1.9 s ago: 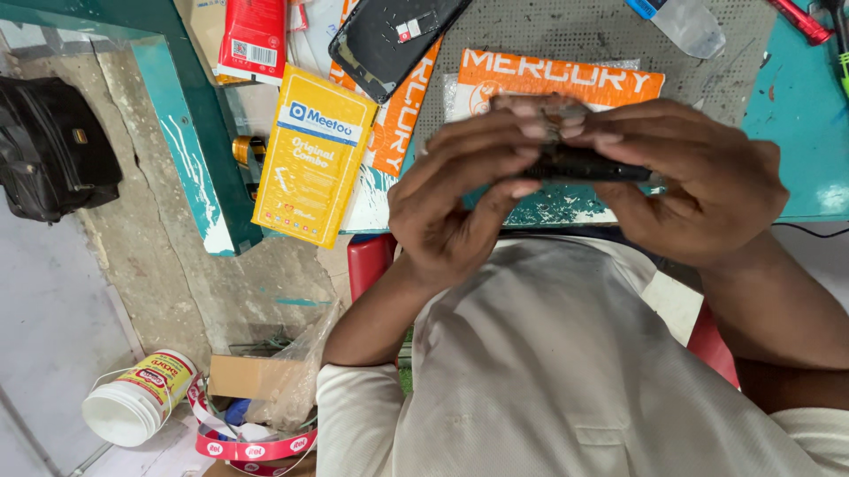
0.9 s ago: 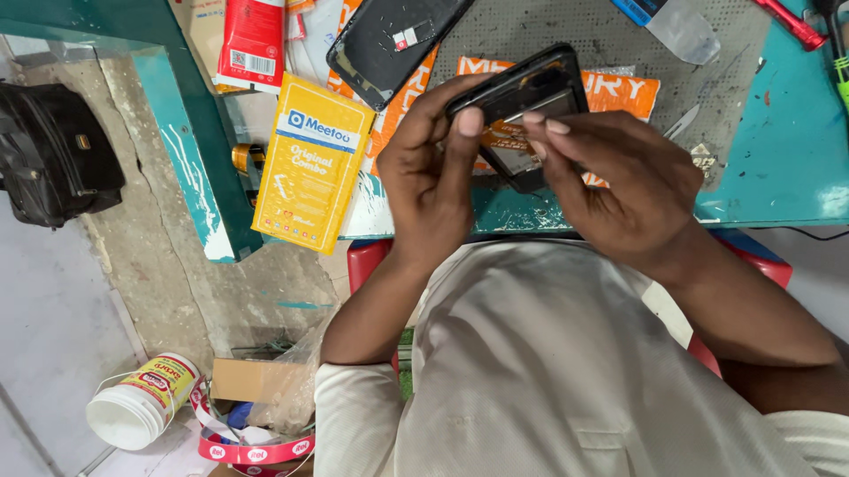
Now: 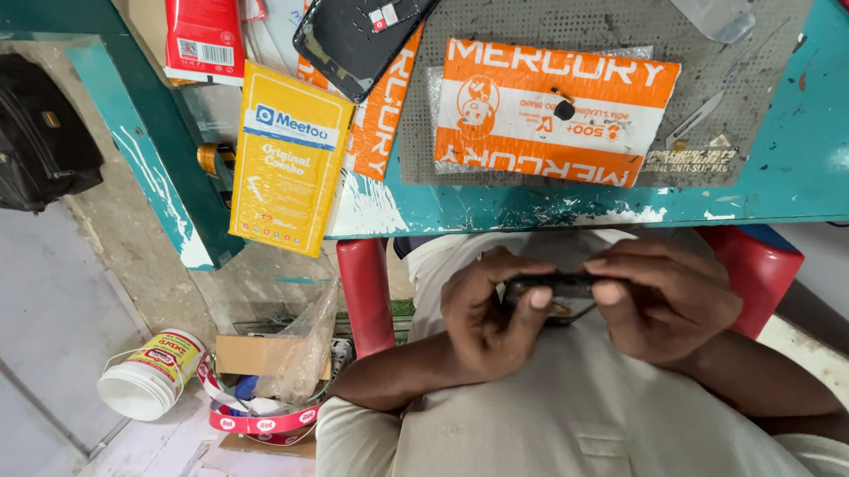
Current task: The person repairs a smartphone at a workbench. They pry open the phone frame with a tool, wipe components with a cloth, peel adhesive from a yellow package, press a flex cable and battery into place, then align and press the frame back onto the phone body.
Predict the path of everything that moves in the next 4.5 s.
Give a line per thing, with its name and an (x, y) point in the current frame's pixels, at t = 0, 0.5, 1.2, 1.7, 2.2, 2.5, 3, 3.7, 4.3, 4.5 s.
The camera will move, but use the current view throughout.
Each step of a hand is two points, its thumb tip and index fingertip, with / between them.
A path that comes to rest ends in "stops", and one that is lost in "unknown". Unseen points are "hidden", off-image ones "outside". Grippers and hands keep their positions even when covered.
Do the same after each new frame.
black smartphone with exposed battery: (564, 291) (553, 323) (577, 324) (559, 342) (554, 348) (555, 351) (586, 218) (579, 177) (590, 167) (590, 167)
left hand: (541, 286)/(538, 266) (554, 330)/(536, 299) (529, 324)/(510, 304) (586, 345)/(576, 322) (579, 353)/(569, 332) (580, 354)/(566, 332) (559, 273)/(543, 219) (588, 232)/(570, 199) (608, 226)/(584, 198) (610, 231)/(586, 205)
right hand: (597, 274)/(605, 257) (569, 334)/(579, 300) (575, 336)/(587, 293) (587, 351)/(604, 323) (589, 355)/(606, 326) (592, 352)/(601, 327) (615, 195)/(627, 182) (572, 154)/(602, 136) (602, 217)/(645, 202) (605, 216)/(641, 210)

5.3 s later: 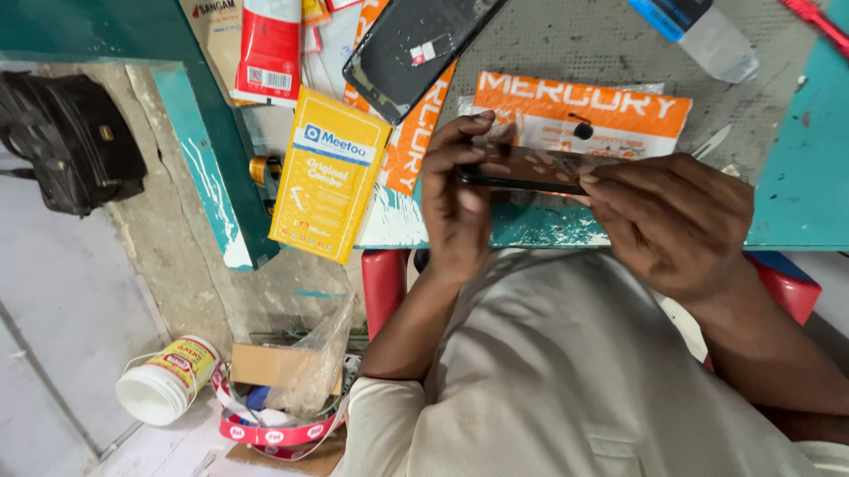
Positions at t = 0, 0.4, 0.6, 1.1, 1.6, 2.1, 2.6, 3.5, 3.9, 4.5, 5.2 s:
black smartphone with exposed battery: (550, 174) (534, 171) (532, 169) (544, 171) (546, 167) (549, 159) (556, 177) (638, 115) (630, 144) (625, 145) (559, 172)
left hand: (474, 186)/(475, 154) (492, 190)/(476, 169) (494, 187)/(476, 167) (530, 190)/(474, 165) (522, 185)/(470, 163) (506, 166)/(461, 154) (490, 161)/(456, 132) (542, 188)/(520, 187) (555, 203)/(562, 162) (551, 214)/(557, 165) (522, 197)/(467, 145)
right hand: (586, 184)/(593, 178) (558, 196)/(568, 186) (554, 185)/(557, 177) (569, 185)/(587, 164) (593, 185)/(609, 163) (613, 176)/(630, 135) (647, 225)/(668, 187) (679, 147)/(814, 44) (652, 181)/(687, 69) (685, 152)/(667, 163) (608, 198)/(600, 169)

